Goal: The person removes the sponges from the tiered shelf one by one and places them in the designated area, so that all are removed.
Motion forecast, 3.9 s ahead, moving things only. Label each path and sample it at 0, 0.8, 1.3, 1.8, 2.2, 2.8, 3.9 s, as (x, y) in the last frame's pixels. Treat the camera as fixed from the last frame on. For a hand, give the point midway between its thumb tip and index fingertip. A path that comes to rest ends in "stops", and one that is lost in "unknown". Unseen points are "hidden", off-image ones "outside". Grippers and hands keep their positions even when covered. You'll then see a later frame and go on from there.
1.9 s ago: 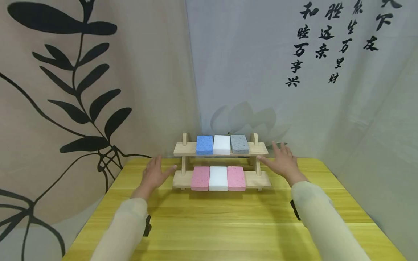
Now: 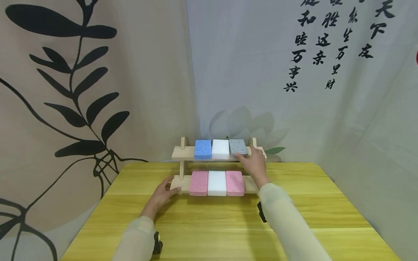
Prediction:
gray sponge: (238, 147) (238, 147) (238, 147) (242, 148) (250, 147) (272, 145) (284, 167)
right hand: (240, 149) (237, 151) (236, 152) (240, 152) (248, 152) (269, 150) (282, 171)

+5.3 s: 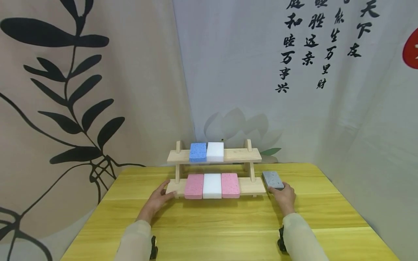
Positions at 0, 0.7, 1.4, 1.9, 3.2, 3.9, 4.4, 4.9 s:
right hand: (273, 186) (274, 186) (279, 181) (279, 171) (245, 149) (225, 149) (216, 150) (212, 152)

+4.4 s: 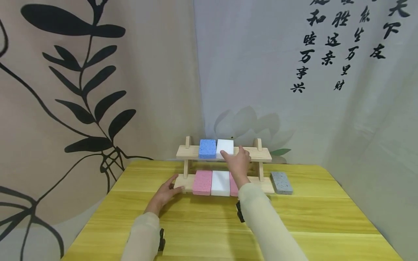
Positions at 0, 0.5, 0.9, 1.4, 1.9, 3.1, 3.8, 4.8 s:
white sponge: (225, 148) (225, 148) (225, 148) (226, 148) (228, 147) (248, 143) (288, 146) (305, 171)
right hand: (227, 148) (222, 150) (221, 150) (221, 152) (224, 151) (246, 147) (287, 150) (304, 173)

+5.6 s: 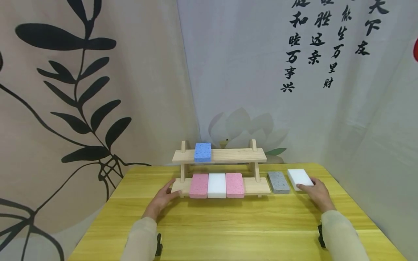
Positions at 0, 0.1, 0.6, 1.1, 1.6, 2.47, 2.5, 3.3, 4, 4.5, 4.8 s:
white sponge: (300, 179) (300, 179) (296, 180) (296, 181) (292, 182) stops
right hand: (299, 181) (299, 181) (298, 184) (299, 181) (292, 174) (280, 160) (279, 160) (264, 152) (246, 150) (226, 152) (217, 154)

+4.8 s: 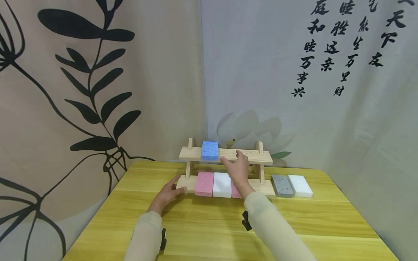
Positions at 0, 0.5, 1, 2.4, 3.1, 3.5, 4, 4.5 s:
blue sponge: (210, 150) (210, 150) (209, 150) (210, 152) (221, 154) (233, 155) (247, 157) (261, 158)
right hand: (225, 154) (212, 154) (208, 153) (207, 157) (220, 158) (233, 159) (248, 161) (262, 162)

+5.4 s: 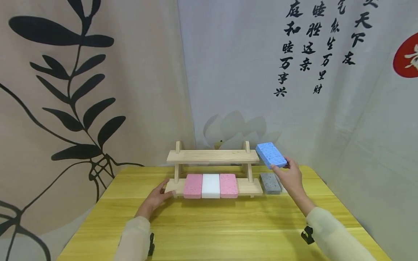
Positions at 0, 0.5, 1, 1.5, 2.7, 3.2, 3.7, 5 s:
blue sponge: (272, 155) (285, 156) (298, 160) (306, 168) (308, 180) (306, 183) stops
right hand: (274, 161) (287, 161) (299, 166) (308, 174) (310, 183) (310, 185) (310, 182) (283, 168)

